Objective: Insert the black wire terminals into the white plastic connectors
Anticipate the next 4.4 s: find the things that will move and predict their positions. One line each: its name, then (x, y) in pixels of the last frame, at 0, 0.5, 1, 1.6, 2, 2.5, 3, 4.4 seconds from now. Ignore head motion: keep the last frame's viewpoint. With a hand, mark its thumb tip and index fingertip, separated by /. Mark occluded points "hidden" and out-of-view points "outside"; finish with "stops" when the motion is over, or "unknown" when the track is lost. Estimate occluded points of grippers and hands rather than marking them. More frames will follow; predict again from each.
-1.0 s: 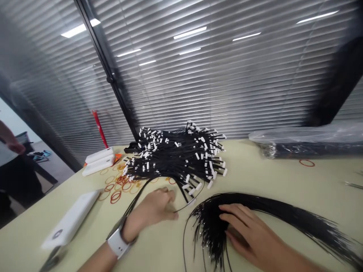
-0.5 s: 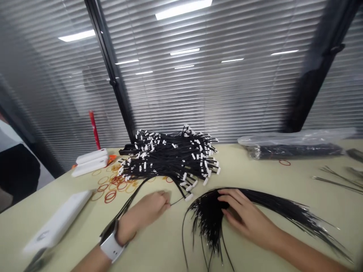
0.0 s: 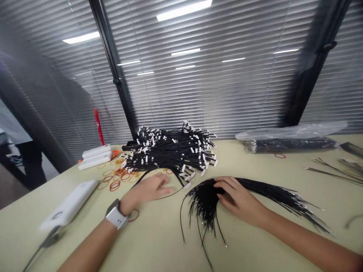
single black wire: (169, 196) (169, 196) (171, 194) (213, 155) hidden hidden hidden hidden
bundle of loose black wires: (241, 185) (241, 185) (241, 185) (241, 185) (235, 184) (227, 190) (234, 189) (229, 193)
black wire harness with wide white connector: (337, 175) (337, 175) (337, 175) (337, 175) (337, 175) (337, 175) hidden (188, 176)
left hand: (169, 185)/(165, 187) (168, 186)/(165, 187) (168, 192)/(164, 195) (199, 158)/(199, 161) (220, 192)/(215, 191) (219, 204)/(217, 191) (216, 203)/(213, 188) (226, 152)/(225, 170)
right hand: (221, 194)/(214, 188) (221, 193)/(215, 188) (221, 193)/(215, 188) (221, 164)/(210, 157) (249, 177)/(249, 182) (241, 196)/(236, 185) unknown

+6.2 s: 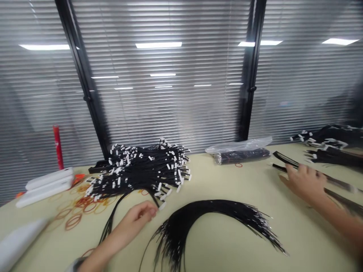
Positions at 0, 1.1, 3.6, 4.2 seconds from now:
bundle of loose black wires: (207, 206) (207, 206) (196, 204) (214, 210)
thin black cable with small white connectors: hidden (156, 190) (181, 189) (187, 194)
left hand: (157, 207)/(155, 216) (112, 214)/(110, 209) (152, 191)/(153, 192) (161, 201)/(163, 198)
right hand: (276, 166)/(278, 163) (156, 179)/(156, 176) (199, 227)/(193, 192) (214, 219)/(213, 207)

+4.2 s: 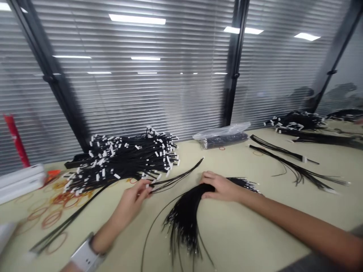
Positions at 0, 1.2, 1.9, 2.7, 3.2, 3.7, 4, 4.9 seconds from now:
bundle of loose black wires: (201, 190) (211, 183) stops
branched black wire harness with wide white connector: hidden hidden hidden (311, 177) (311, 177) (305, 172) (315, 160) hidden
thin black cable with small white connectors: (176, 178) (180, 182) (183, 184) (186, 182) (196, 171) (198, 170) (198, 171) (196, 172)
left hand: (150, 187)/(152, 184) (156, 193)/(157, 191) (162, 195)/(161, 193) (160, 191)/(159, 189) (170, 178)/(172, 176) (171, 182)/(174, 178) (166, 185)/(168, 181) (173, 165)/(179, 162)
right hand: (202, 196)/(200, 187) (187, 196)/(182, 200) (179, 189)/(180, 195) (183, 201)/(180, 199) (323, 189)/(303, 178) (303, 175)/(303, 169) (317, 155)/(307, 151) outside

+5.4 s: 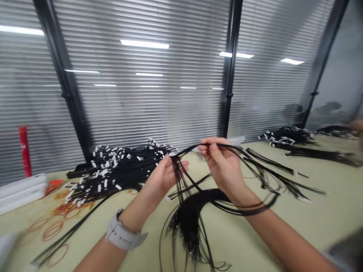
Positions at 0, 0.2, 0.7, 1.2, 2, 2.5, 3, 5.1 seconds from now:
branched black wire harness with wide white connector: (207, 145) (196, 150) (177, 165) (148, 206) (147, 179) (151, 167) (169, 139) (132, 199)
left hand: (169, 156)/(183, 159) (163, 157)/(176, 158) (153, 155)/(163, 160) (132, 151)/(140, 142) (114, 144)/(118, 135) (106, 145)/(106, 132) (133, 150)/(137, 147) (105, 271)/(109, 246)
right hand: (212, 144)/(210, 143) (199, 148)/(195, 147) (169, 165)/(163, 163) (156, 170)/(149, 162) (156, 202)/(162, 203) (155, 194)/(157, 201) (173, 156)/(178, 155) (135, 170)/(132, 174)

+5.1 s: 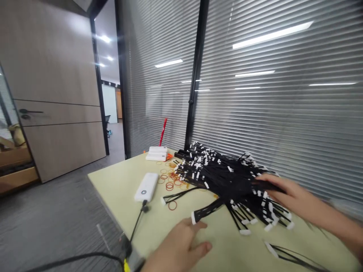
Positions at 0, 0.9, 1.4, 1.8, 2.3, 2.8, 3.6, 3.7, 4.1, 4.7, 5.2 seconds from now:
branched black wire harness with wide white connector: (224, 199) (162, 164) stops
thin black cable with small white connectors: (303, 260) (303, 260) (323, 263) (305, 246) (293, 250) (304, 259) (306, 266) (306, 266) (308, 268) stops
left hand: (212, 245)/(211, 226) (224, 254)/(225, 239) (272, 241)/(288, 248) (263, 219)/(265, 226) (252, 232)/(259, 233) (268, 242)/(269, 244) (270, 250)/(273, 248) (269, 249)/(273, 248) (271, 251)/(273, 251) (271, 251)/(273, 250) (271, 256)/(276, 255)
right hand: (251, 179)/(244, 180) (249, 219)/(241, 192) (333, 257)/(314, 246) outside (298, 251)/(291, 254) (291, 254)/(290, 263) (291, 262)/(289, 270) (291, 261)/(288, 269) (291, 262)/(289, 271) (290, 263)/outside (289, 264)/outside

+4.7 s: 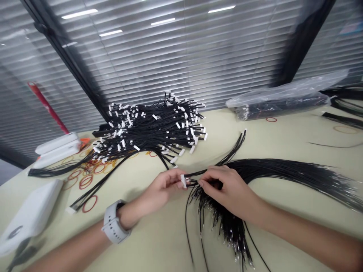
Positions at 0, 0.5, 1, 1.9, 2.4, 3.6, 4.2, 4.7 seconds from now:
left hand: (188, 183)/(190, 179) (189, 186)/(193, 182) (189, 186)/(192, 182) (188, 186)/(193, 182) (189, 187)/(193, 183) (193, 194)/(200, 190) (190, 187)/(196, 182) (191, 187)/(197, 185)
right hand: (202, 180)/(202, 189) (201, 181)/(202, 190) (202, 182)/(204, 191) (200, 182)/(203, 192) (200, 183)/(201, 191) (199, 186)/(201, 194) (198, 185)/(195, 190) (201, 183)/(197, 178)

